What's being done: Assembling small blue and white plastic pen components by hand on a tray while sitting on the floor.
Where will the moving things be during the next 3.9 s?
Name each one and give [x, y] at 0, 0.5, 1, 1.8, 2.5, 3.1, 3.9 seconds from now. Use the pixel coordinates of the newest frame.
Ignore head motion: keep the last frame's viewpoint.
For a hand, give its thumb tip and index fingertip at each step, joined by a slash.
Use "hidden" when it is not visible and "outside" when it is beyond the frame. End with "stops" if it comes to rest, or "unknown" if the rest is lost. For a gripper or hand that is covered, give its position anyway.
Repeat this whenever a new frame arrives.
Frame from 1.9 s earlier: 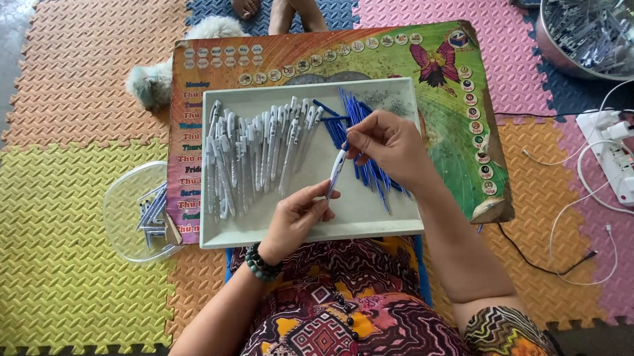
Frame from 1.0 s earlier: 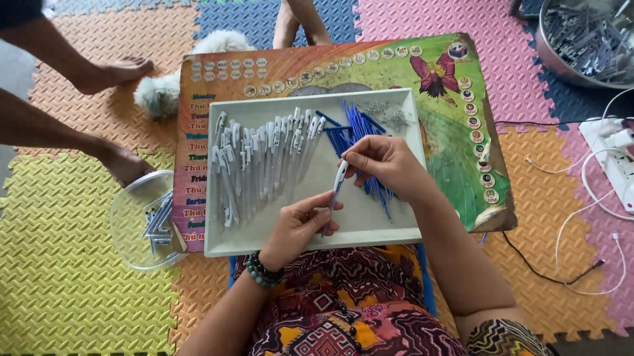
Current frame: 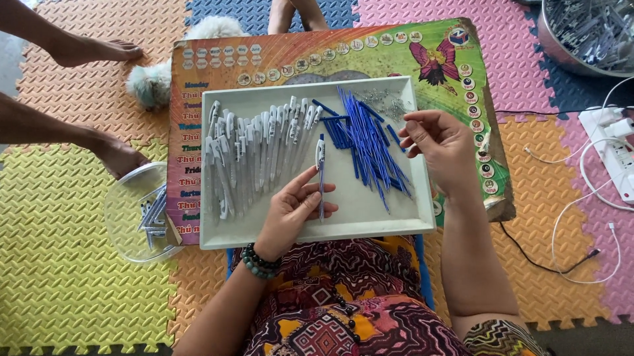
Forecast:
white and clear pen barrel: [321, 176] [275, 161] [119, 205] hidden hidden hidden hidden
white and clear pen barrel: hidden hidden hidden [309, 141] [330, 164] [349, 151] [348, 164]
left hand: [316, 194]/[315, 166] [278, 198]/[276, 165] [130, 224]/[116, 208] [295, 178]/[285, 154] [327, 182]/[326, 168] [346, 172]/[351, 149] [339, 181]/[348, 153]
right hand: [408, 121]/[407, 119] [421, 121]/[422, 119] [404, 131]/[405, 128] [400, 132]/[404, 126] [401, 121]/[399, 119] [360, 122]/[362, 119] [365, 136]/[365, 137]

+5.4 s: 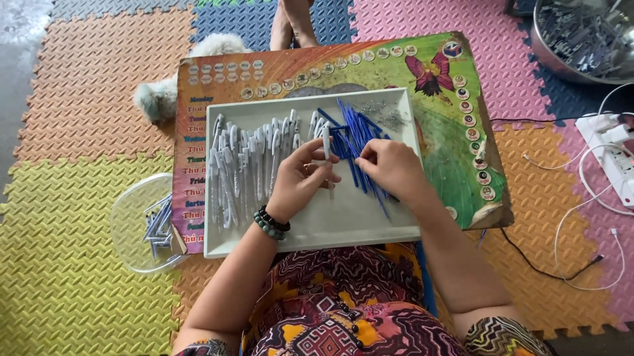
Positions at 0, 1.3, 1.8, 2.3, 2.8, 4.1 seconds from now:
white and clear pen barrel: [328, 158] [342, 178] [342, 176] [344, 182] stops
short blue pen plunger: hidden [387, 139] [373, 121] [356, 147] stops
left hand: [327, 165]/[327, 139] [339, 184]/[346, 161] [339, 182]/[346, 160] [341, 190]/[348, 168] [341, 191]/[348, 169] [341, 188]/[347, 164]
right hand: [363, 163]/[365, 162] [393, 142]/[391, 136] [375, 131]/[375, 111] [359, 135]/[363, 121] [361, 135]/[361, 125] [358, 133]/[359, 119]

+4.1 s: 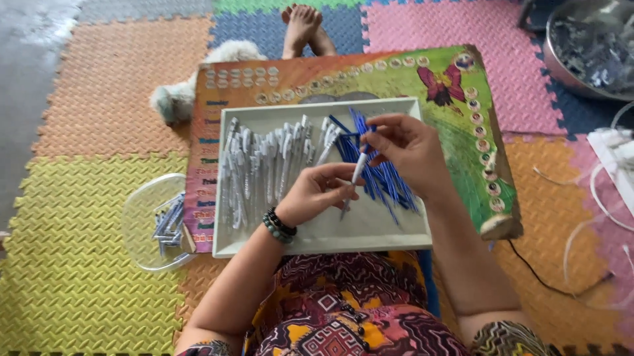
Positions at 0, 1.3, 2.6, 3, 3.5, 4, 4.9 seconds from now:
white and clear pen barrel: [353, 183] [351, 183] [350, 180] [347, 179] [335, 179] [147, 211] hidden
left hand: [350, 189]/[356, 166] [348, 191]/[356, 167] [346, 185]/[354, 163] [343, 183]/[351, 161] [333, 183]/[340, 161] [148, 222]/[140, 208] [317, 168]/[313, 154]
right hand: [369, 135]/[370, 122] [372, 125]/[373, 116] [364, 136]/[375, 130] [365, 137]/[366, 139] [374, 130]/[373, 127] [398, 143]/[398, 142] [401, 145]/[400, 138]

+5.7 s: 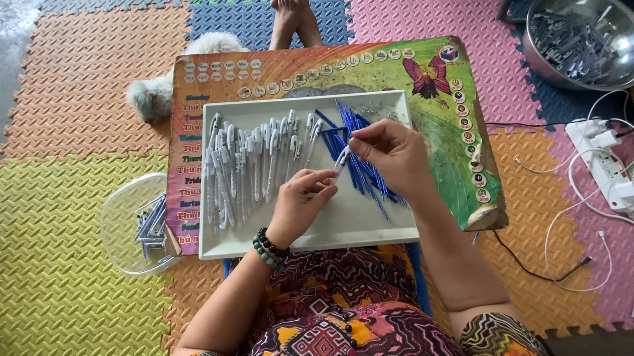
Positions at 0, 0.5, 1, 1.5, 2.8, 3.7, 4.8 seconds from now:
white and clear pen barrel: [335, 171] [328, 180] [326, 178] [332, 185] stops
thin blue ink refill: hidden hidden [380, 154] [388, 120] hidden hidden hidden
left hand: [334, 187]/[335, 170] [331, 196]/[328, 179] [334, 204]/[328, 184] [332, 205]/[330, 187] stops
right hand: [351, 144]/[357, 137] [375, 133]/[375, 131] [375, 150]/[375, 147] [394, 106]/[405, 86] [366, 124]/[372, 124] [341, 152]/[342, 126] [346, 149]/[346, 138]

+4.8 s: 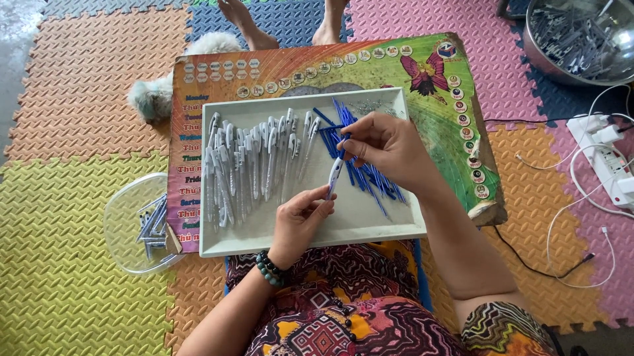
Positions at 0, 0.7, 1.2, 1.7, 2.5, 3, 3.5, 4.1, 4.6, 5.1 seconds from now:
white and clear pen barrel: [332, 182] [334, 179] [335, 178] [336, 179] [129, 207] hidden hidden hidden hidden hidden
white and clear pen barrel: [311, 142] [311, 142] [311, 142] [311, 142] [311, 142] [311, 142] [318, 157] [341, 175] [340, 178] [333, 172]
left hand: [332, 203]/[330, 186] [332, 202]/[330, 185] [332, 201]/[330, 184] [332, 201]/[332, 185] [133, 227]/[129, 218] [299, 166]/[298, 165] [310, 178]/[305, 174] [331, 200]/[330, 190] [331, 201]/[329, 191] [326, 197]/[327, 182]
right hand: [347, 145]/[346, 135] [352, 142]/[349, 140] [347, 150]/[346, 153] [351, 152]/[345, 152] [383, 131]/[383, 132] [372, 141]/[376, 139] [374, 125]/[377, 122] [356, 149]/[359, 145] [357, 152]/[359, 147] [367, 167]/[372, 157]

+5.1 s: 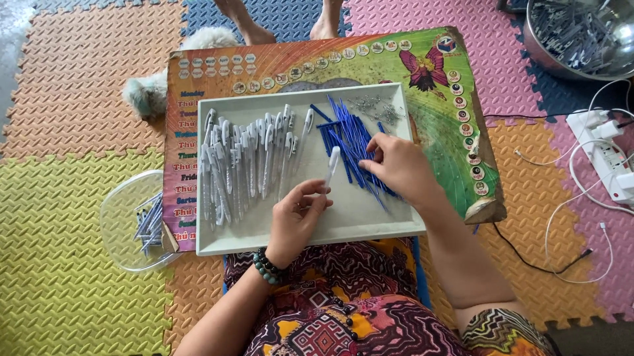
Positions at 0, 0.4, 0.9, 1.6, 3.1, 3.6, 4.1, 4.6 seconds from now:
white and clear pen barrel: [330, 171] [334, 174] [340, 181] [323, 179] [328, 182] stops
thin blue ink refill: hidden [377, 149] [372, 128] hidden hidden hidden hidden hidden
short blue pen plunger: hidden hidden hidden [377, 137] [349, 152] stops
right hand: [365, 166]/[370, 156] [368, 152]/[367, 123] [374, 125]/[393, 89] [385, 145]/[391, 143] [366, 140]/[356, 144] [353, 137]/[351, 135] [349, 138]/[352, 129] [348, 139]/[351, 132]

